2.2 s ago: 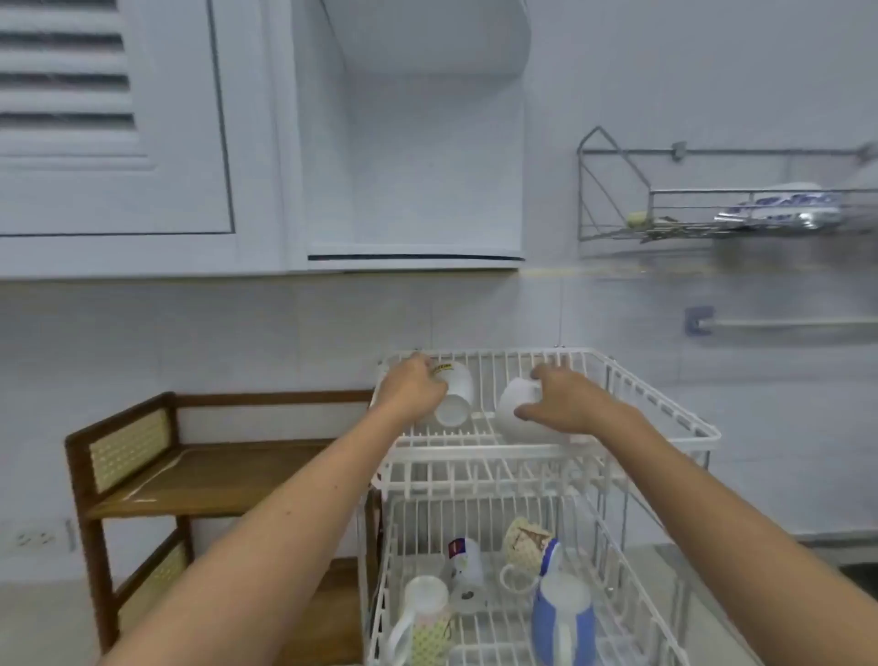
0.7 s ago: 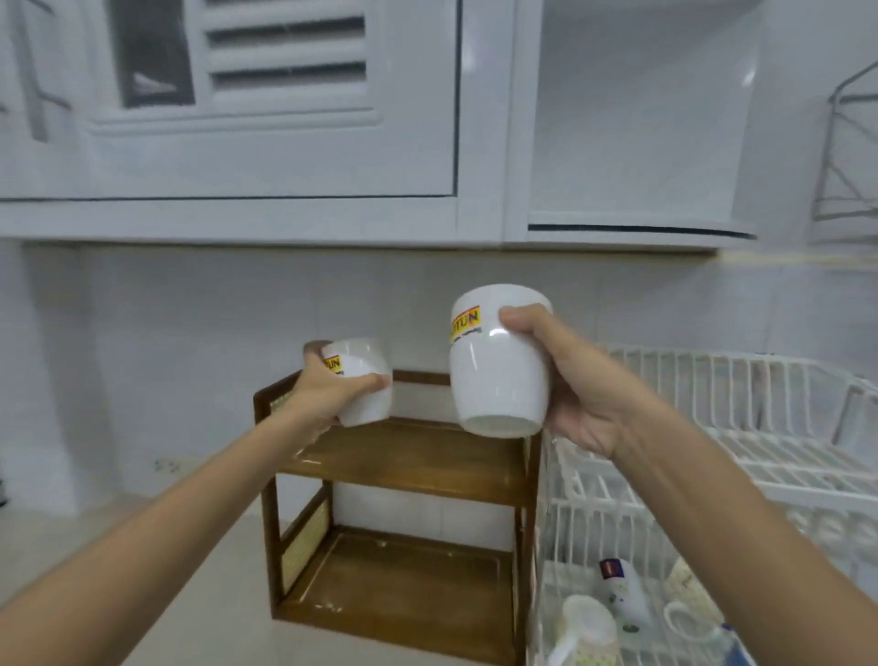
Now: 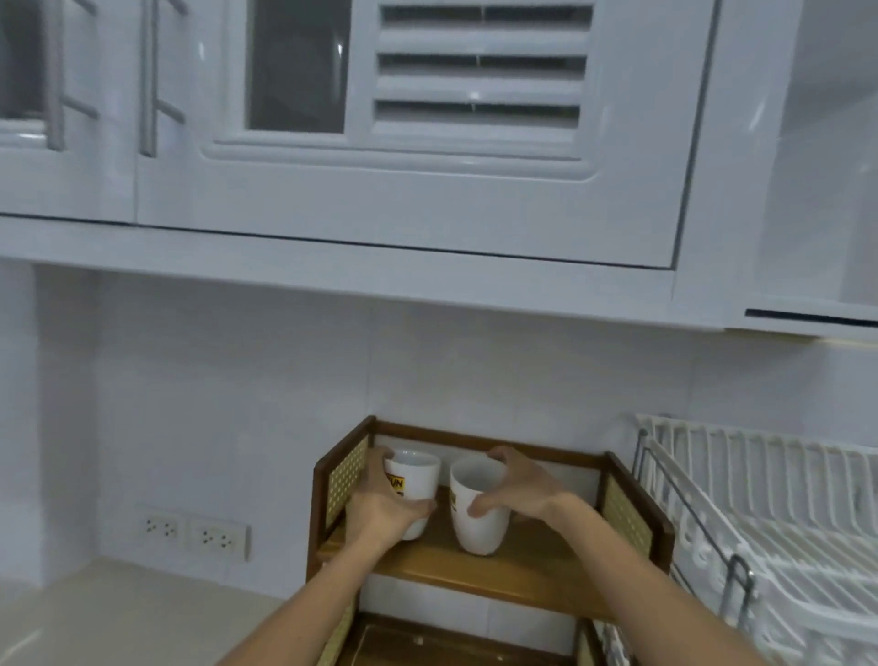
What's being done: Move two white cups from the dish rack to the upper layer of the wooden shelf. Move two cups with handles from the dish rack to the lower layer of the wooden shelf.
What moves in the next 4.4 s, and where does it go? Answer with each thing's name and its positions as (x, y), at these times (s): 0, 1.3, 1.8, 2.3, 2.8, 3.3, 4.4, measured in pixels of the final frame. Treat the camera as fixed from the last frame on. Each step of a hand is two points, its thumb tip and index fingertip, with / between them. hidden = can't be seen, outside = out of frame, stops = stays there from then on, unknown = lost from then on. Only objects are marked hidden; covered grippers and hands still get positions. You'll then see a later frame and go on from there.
left hand: (437, 504)/(394, 453) outside outside outside outside outside outside/(358, 631)
right hand: (466, 510)/(484, 453) outside outside outside outside outside outside/(477, 652)

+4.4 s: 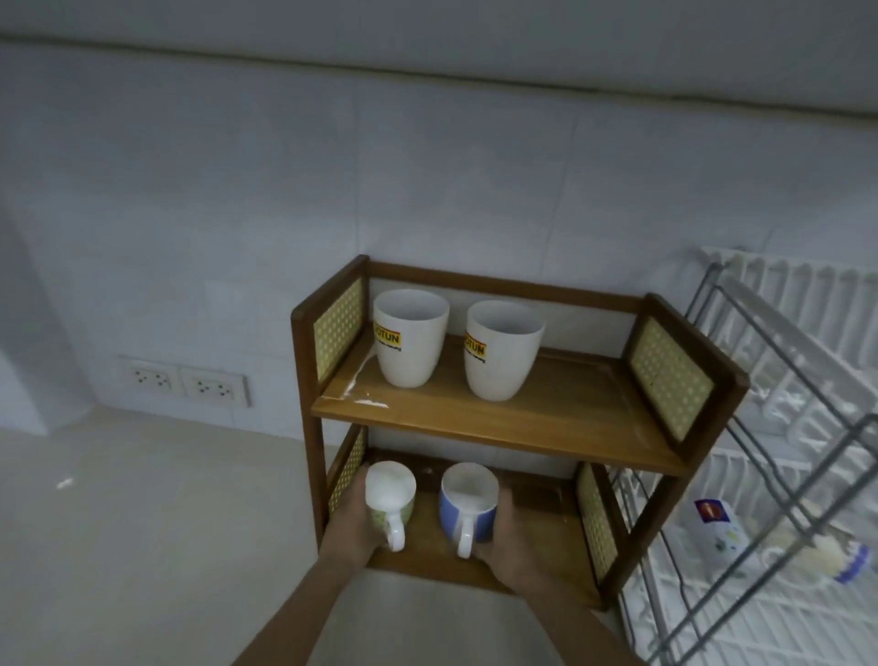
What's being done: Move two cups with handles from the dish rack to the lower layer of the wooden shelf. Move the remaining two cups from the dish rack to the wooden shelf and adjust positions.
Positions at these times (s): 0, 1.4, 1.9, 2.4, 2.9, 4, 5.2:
slim white mug with red and blue logo: (722, 537) (720, 530) (742, 542) outside (526, 605) (525, 513) (554, 514)
cream Paris Eiffel Tower mug: (816, 552) (795, 531) (813, 539) outside outside (602, 376) (602, 376)
left hand: (396, 520)/(368, 467) (751, 552)/(697, 520) (789, 575)/(718, 520) outside (570, 639)/(522, 549) (555, 525)/(513, 472) (581, 553)/(551, 492)
right hand: (451, 548)/(486, 482) (798, 571)/(814, 506) (801, 570)/(831, 519) outside outside/(708, 632) (606, 516)/(635, 473) outside/(541, 631)

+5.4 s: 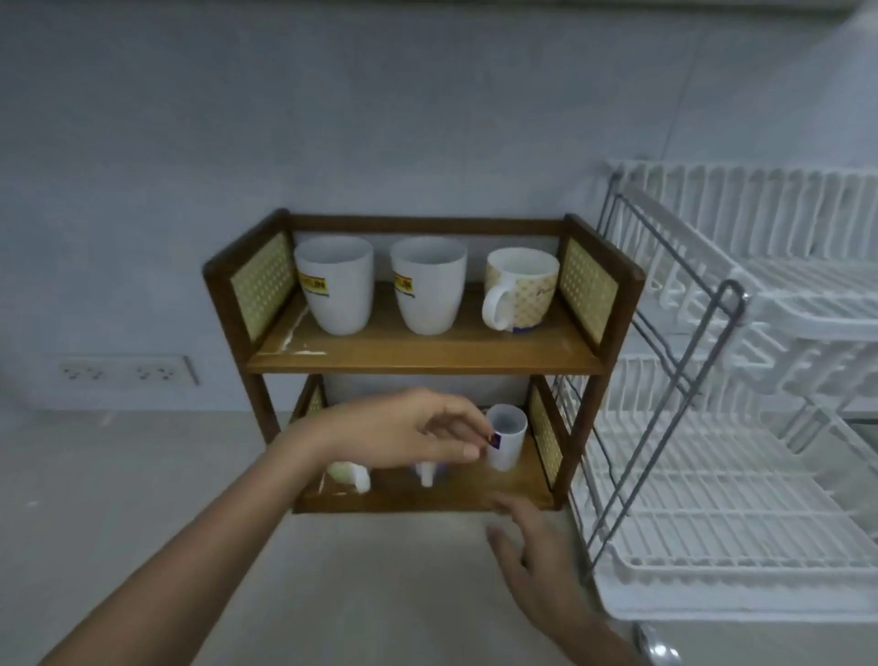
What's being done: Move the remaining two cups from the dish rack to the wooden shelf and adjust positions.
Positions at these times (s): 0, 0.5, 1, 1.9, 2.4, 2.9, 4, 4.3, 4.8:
green patterned mug: (347, 472) (347, 472) (347, 472) (347, 472) (347, 472) (347, 472) (353, 454) (356, 449) (357, 441)
blue cartoon face mug: (428, 470) (428, 470) (428, 470) (428, 470) (428, 470) (428, 470) (424, 448) (434, 446) (427, 442)
left hand: (477, 454)/(497, 431) (359, 273)/(364, 222) (374, 255)/(337, 229) (455, 252)/(427, 222) (461, 264)/(430, 231) (429, 425)/(439, 410) (382, 461)/(369, 410) (354, 466)/(379, 413) (358, 458)/(376, 402)
right hand: (484, 523)/(475, 494) (396, 272)/(403, 216) (417, 287)/(390, 238) (513, 292)/(484, 250) (494, 283)/(514, 245) (474, 374)/(479, 371) (442, 461)/(405, 413) (426, 465)/(424, 405) (404, 443)/(433, 420)

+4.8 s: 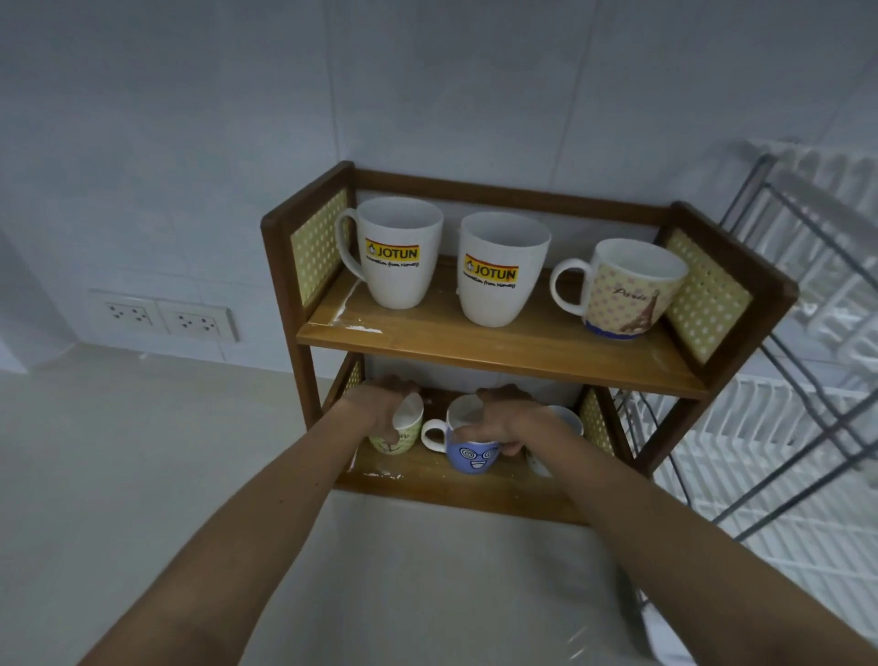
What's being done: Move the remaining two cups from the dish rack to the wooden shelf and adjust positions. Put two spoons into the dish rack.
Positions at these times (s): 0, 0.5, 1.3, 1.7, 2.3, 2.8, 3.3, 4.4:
round-bowled metal spoon: hidden hidden hidden hidden hidden outside outside (610, 459)
oval-bowled metal spoon: hidden hidden hidden hidden outside outside outside (726, 500)
left hand: (393, 440)/(417, 383) (498, 450)/(481, 393) (487, 409)/(464, 369) (406, 432)/(410, 379) (420, 444)/(417, 386) outside/(621, 664) outside (757, 517)/(767, 523)
right hand: (446, 434)/(477, 411) (544, 454)/(538, 425) (528, 439)/(522, 399) (473, 449)/(477, 381) (476, 454)/(489, 389) outside outside (818, 539)/(821, 537)

